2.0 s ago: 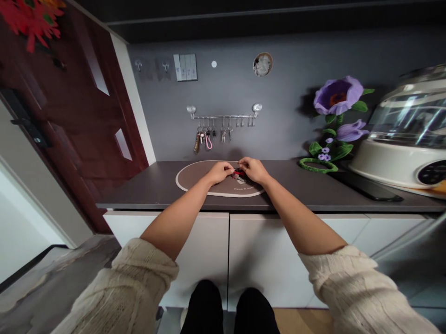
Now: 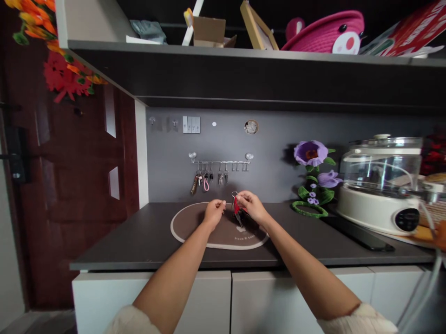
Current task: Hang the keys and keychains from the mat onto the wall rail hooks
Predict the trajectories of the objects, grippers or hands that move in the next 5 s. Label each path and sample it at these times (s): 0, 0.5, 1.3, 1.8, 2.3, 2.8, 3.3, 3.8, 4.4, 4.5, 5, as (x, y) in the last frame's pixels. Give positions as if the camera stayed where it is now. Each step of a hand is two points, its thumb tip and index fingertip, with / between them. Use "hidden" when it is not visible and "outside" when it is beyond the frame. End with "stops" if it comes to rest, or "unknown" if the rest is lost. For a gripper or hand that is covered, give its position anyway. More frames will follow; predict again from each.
keys with red fob: (236, 207) (236, 183) stops
left hand: (226, 200)/(226, 205) (229, 205)/(229, 209) (228, 204)/(229, 208) (228, 205)/(229, 208) (229, 206)/(229, 208) (225, 206)/(226, 207) (223, 206)/(225, 206) (225, 206)/(226, 206) (235, 214)/(233, 209) (235, 216)/(233, 211) (229, 206)/(230, 207)
right hand: (237, 196)/(237, 198) (237, 176)/(237, 177) (235, 176)/(234, 174) (235, 179)/(235, 177) (236, 182)/(235, 182) (236, 205)/(236, 206) (235, 219)/(235, 216) (237, 209)/(236, 211) (240, 199)/(239, 203) stops

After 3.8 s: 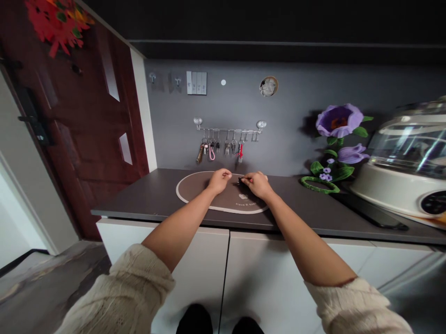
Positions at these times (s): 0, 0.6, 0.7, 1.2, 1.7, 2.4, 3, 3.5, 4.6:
large bunch of black keys: (243, 181) (244, 179) (244, 178) (244, 177) (239, 177) (235, 177) (237, 176) (247, 169) (250, 144)
small ring of black-headed keys: hidden hidden hidden hidden hidden hidden hidden (243, 186) (247, 165)
left hand: (231, 176)/(232, 176) (240, 184)/(238, 179) (240, 185)/(239, 181) (235, 175)/(235, 176) (232, 168)/(232, 170) (235, 166)/(234, 168) (233, 165)/(233, 168) (236, 171)/(235, 177) (234, 172)/(234, 176)
right hand: (242, 179)/(241, 181) (247, 170)/(246, 173) (247, 169)/(245, 173) (249, 167)/(247, 171) (247, 172)/(245, 172) (240, 172)/(238, 173) (241, 171)/(241, 173) (249, 160)/(250, 163) (253, 137)/(254, 137)

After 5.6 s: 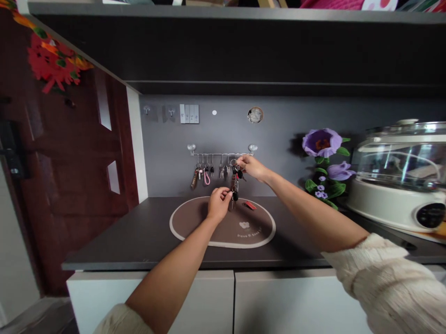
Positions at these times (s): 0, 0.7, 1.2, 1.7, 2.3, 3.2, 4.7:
large bunch of black keys: (238, 172) (240, 174) (248, 174) (245, 174) (241, 174) stops
small ring of black-headed keys: (234, 196) (226, 203) (228, 203) (226, 202) (228, 200) (226, 198) (237, 192)
left hand: (230, 193)/(230, 192) (227, 191)/(226, 193) (228, 191)/(227, 193) (227, 189)/(226, 191) (225, 186)/(223, 189) (223, 185)/(220, 187) (231, 192)/(229, 195)
right hand: (236, 162)/(238, 166) (240, 166)/(242, 169) (248, 167)/(248, 168) unknown

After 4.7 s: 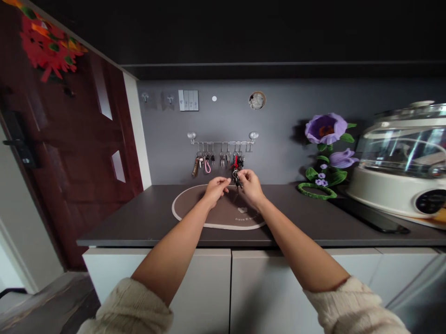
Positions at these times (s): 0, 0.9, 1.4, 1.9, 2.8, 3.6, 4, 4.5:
small ring of black-headed keys: (236, 179) (252, 159) (249, 156) (248, 159) stops
left hand: (231, 179)/(229, 182) (230, 184)/(230, 190) (229, 184)/(229, 190) (229, 184)/(229, 190) (229, 184)/(229, 189) (230, 188)/(231, 190) stops
right hand: (239, 173)/(239, 173) (252, 151)/(254, 154) (253, 149)/(252, 149) (253, 152)/(252, 151) (254, 157)/(253, 156) (249, 188)/(247, 190) (245, 192)/(246, 191) (248, 188)/(246, 190)

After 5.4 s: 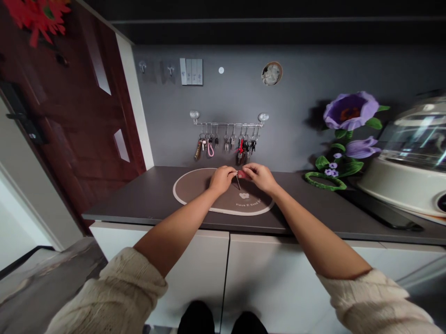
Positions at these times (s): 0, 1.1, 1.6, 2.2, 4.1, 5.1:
key with orange-red tag: (240, 174) (239, 174) (238, 176) (242, 175) hidden (259, 144)
left hand: (236, 173)/(237, 174) (234, 170)/(237, 172) (236, 170)/(238, 170) (234, 170)/(236, 172) (231, 173)/(233, 174) (222, 195)/(204, 154)

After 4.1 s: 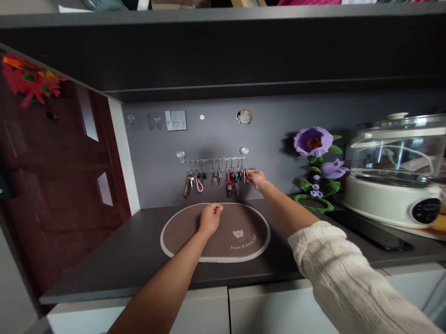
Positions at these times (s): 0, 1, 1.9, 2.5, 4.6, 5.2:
keys with red fob: (229, 180) (229, 180) (229, 180) (230, 177) (242, 221) (242, 221)
large bunch of black keys: (234, 179) (234, 179) (234, 179) (234, 175) (232, 215) (232, 215)
keys with brown strap: (187, 186) (187, 186) (187, 186) (193, 176) (185, 228) (185, 228)
keys with pink loop: (199, 184) (199, 184) (199, 184) (199, 177) (194, 227) (194, 227)
small black keys: (204, 175) (204, 175) (204, 175) (202, 176) (205, 222) (205, 222)
bunch of silver keys: (217, 177) (217, 177) (217, 177) (217, 177) hidden (209, 198)
left hand: (221, 207)/(223, 208) (211, 243)/(189, 197) (199, 192)/(180, 180) (206, 177)/(189, 173) (193, 204)/(190, 210) (192, 205)/(192, 207)

